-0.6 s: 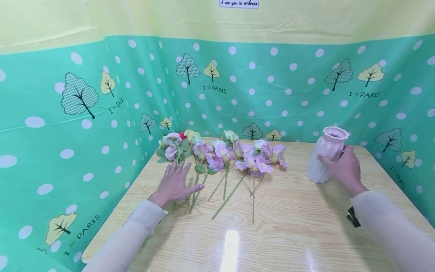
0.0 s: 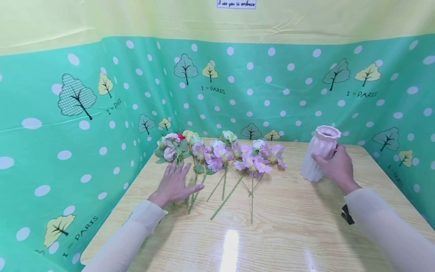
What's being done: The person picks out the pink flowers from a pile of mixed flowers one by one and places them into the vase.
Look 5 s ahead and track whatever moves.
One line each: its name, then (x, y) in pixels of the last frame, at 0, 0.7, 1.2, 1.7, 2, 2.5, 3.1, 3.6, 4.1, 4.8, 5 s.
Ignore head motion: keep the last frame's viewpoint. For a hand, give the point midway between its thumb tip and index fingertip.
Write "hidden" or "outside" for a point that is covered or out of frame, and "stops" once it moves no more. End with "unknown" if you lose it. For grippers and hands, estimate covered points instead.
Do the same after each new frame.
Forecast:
pink peony stem with bud: (171, 147) (171, 147) (171, 147) (171, 147) (171, 147) (171, 147) (172, 146) (172, 139) (181, 126) (206, 117) (214, 118)
left hand: (193, 175) (192, 175) (192, 175) (185, 172) (183, 185) (182, 189) (177, 188) (172, 184) (181, 176) (200, 173) (205, 174)
right hand: (324, 151) (322, 151) (320, 152) (323, 160) (317, 169) (310, 175) (306, 179) (300, 183) (299, 184) (296, 184) (295, 184)

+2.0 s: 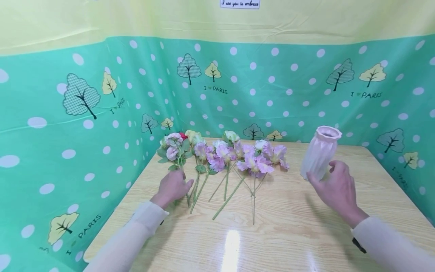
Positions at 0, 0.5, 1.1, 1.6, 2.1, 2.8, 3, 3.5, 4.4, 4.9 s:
pink peony stem with bud: (173, 147) (173, 147) (174, 146) (174, 139) (184, 125) (208, 117) (217, 118) (235, 118) (260, 118) (272, 118)
left hand: (185, 185) (184, 189) (179, 188) (175, 184) (184, 176) (202, 173) (208, 174) (221, 176) (241, 178) (250, 179)
right hand: (320, 170) (313, 177) (309, 180) (303, 184) (302, 185) (299, 185) (297, 185) (291, 184) (281, 179) (272, 176)

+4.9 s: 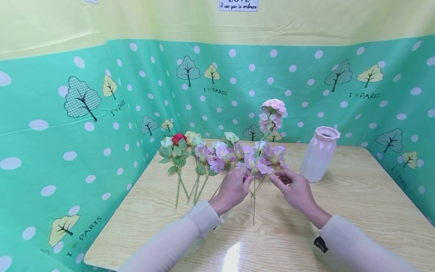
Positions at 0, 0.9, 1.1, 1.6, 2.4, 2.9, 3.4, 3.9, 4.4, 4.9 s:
pink peony stem with bud: (271, 119) (290, 125) (291, 124) (305, 117) (358, 86) (396, 61) (413, 54) (405, 55) (378, 75) (348, 113)
left hand: (250, 180) (258, 187) (258, 188) (259, 186) (238, 181) (230, 181) (229, 180) (229, 180) (229, 176) (228, 175)
right hand: (272, 177) (263, 174) (264, 174) (275, 165) (312, 138) (333, 119) (353, 104) (353, 111) (337, 128) (331, 135)

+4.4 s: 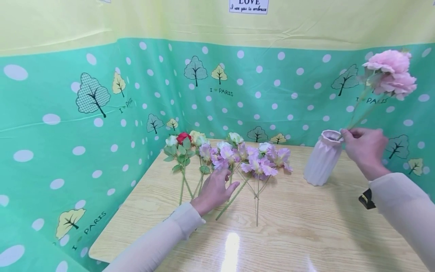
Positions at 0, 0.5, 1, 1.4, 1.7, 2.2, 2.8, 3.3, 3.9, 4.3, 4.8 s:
pink peony stem with bud: (387, 80) (356, 117) stops
pink-lilac ruffled flower stem: (208, 153) (208, 153) (208, 153) (208, 153) (208, 153) (208, 153) (208, 153) (209, 153) (209, 145) (215, 141) (224, 139)
left hand: (233, 176) (233, 175) (231, 180) (226, 179) (216, 178) (205, 177) (195, 185) (194, 186) (196, 179) (202, 178) (211, 176)
right hand: (344, 131) (337, 139) (337, 140) (329, 146) (324, 157) (316, 174) (311, 177) (310, 180) (306, 184) (305, 185) (303, 185)

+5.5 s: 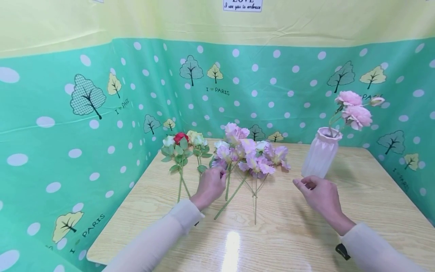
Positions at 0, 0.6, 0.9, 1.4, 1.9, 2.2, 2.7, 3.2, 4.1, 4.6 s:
pink-lilac ruffled flower stem: (237, 138) (250, 138) (258, 139) (268, 141) (274, 143) (277, 143) (280, 142) (283, 142) (301, 135) (313, 130)
left hand: (224, 176) (235, 178) (241, 180) (249, 181) (255, 184) (259, 184) (262, 185) (263, 186) (249, 186) (237, 184)
right hand: (298, 184) (294, 184) (291, 183) (284, 182) (275, 179) (270, 176) (267, 172) (269, 171) (284, 165) (295, 158)

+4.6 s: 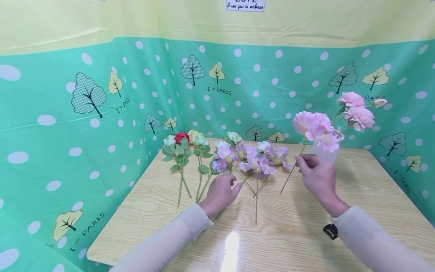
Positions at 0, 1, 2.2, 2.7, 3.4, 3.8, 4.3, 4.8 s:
pink-lilac ruffled flower stem: (315, 131) (353, 103) (366, 98) (348, 111) (333, 130) stops
right hand: (297, 159) (328, 129) (348, 120) (334, 132) (335, 143) (325, 157) (306, 176) (297, 183)

